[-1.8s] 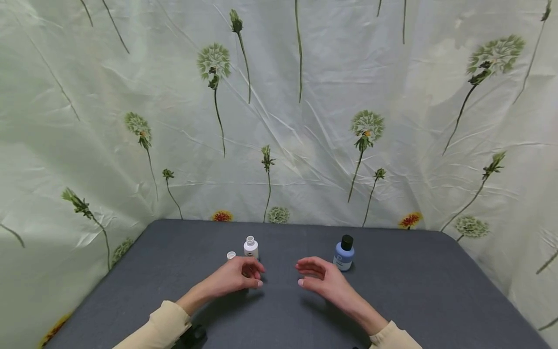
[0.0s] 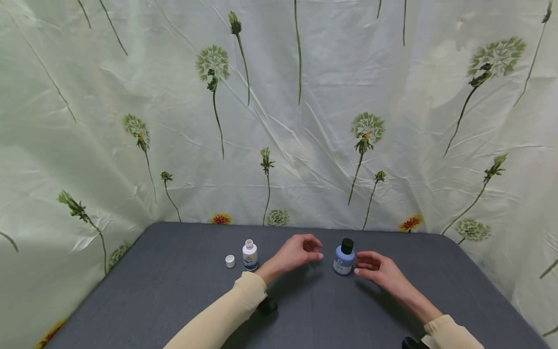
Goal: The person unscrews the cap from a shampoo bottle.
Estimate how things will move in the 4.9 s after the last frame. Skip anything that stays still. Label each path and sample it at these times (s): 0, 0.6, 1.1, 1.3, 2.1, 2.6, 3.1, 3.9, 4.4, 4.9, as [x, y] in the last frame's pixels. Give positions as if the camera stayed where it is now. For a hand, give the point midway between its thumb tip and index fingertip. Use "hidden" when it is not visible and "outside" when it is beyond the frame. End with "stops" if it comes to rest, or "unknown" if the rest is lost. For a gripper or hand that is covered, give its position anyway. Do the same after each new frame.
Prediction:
light blue shampoo bottle: [344, 262] [344, 262] [345, 262] [344, 262] [345, 263] [344, 266] [341, 270] [320, 273] [308, 274] [296, 278]
black bottle cap: [347, 245] [347, 245] [347, 245] [347, 246] [348, 247] [344, 246] [338, 248] [314, 251] [298, 254] [285, 257]
left hand: [320, 254] [337, 249] [344, 249] [346, 248] [347, 250] [344, 249] [337, 250] [312, 254] [296, 256] [282, 260]
right hand: [353, 264] [346, 260] [343, 259] [341, 258] [342, 260] [341, 262] [338, 264] [315, 268] [301, 271] [290, 274]

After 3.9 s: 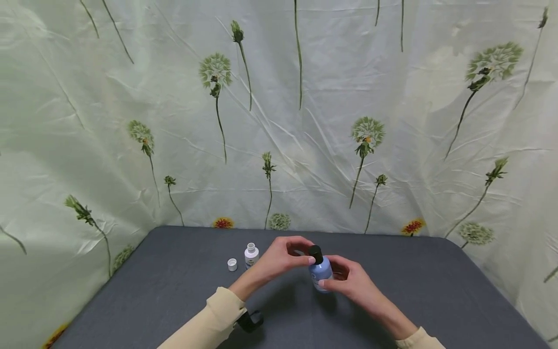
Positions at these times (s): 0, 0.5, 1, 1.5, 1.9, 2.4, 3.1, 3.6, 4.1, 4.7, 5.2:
light blue shampoo bottle: [321, 275] [309, 276] [297, 280] [295, 286] [294, 289] [294, 296] [295, 289] [295, 292] [296, 292] [296, 295] [297, 297]
black bottle cap: [316, 254] [299, 256] [287, 260] [283, 266] [285, 268] [285, 273] [285, 268] [286, 271] [286, 272] stops
left hand: [314, 256] [297, 258] [283, 262] [283, 265] [286, 269] [287, 275] [288, 271] [288, 270] [286, 272] stops
right hand: [316, 271] [303, 274] [292, 277] [288, 282] [289, 285] [290, 291] [290, 285] [290, 287] stops

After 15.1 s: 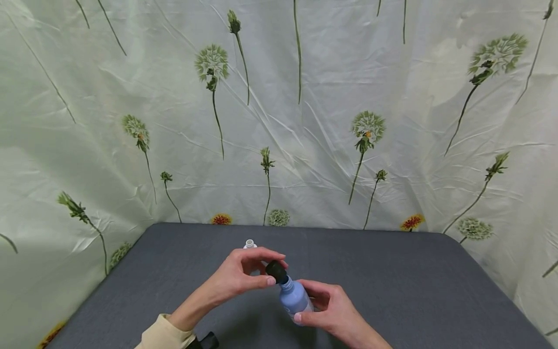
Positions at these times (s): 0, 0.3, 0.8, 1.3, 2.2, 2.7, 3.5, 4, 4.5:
light blue shampoo bottle: [296, 301] [298, 300] [299, 299] [303, 298] [312, 294] [321, 287] [340, 271] [346, 265] [349, 262]
black bottle cap: [276, 271] [273, 272] [270, 274] [267, 276] [274, 279] [285, 279] [304, 266] [312, 262] [319, 261]
left hand: [278, 271] [274, 273] [268, 277] [270, 276] [275, 282] [285, 282] [304, 270] [312, 266] [318, 265]
right hand: [291, 298] [292, 298] [295, 298] [300, 296] [308, 293] [318, 286] [338, 269] [345, 263] [347, 260]

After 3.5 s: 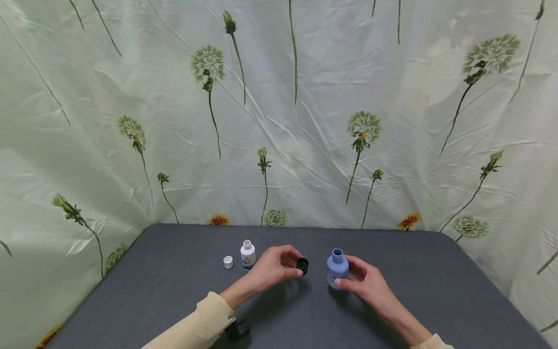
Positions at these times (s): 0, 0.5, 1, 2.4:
light blue shampoo bottle: [337, 270] [344, 265] [346, 261] [348, 259]
black bottle cap: [302, 266] [310, 262] [316, 261] [321, 264]
left hand: [301, 270] [309, 266] [315, 265] [320, 267]
right hand: [335, 269] [342, 263] [344, 260] [347, 258]

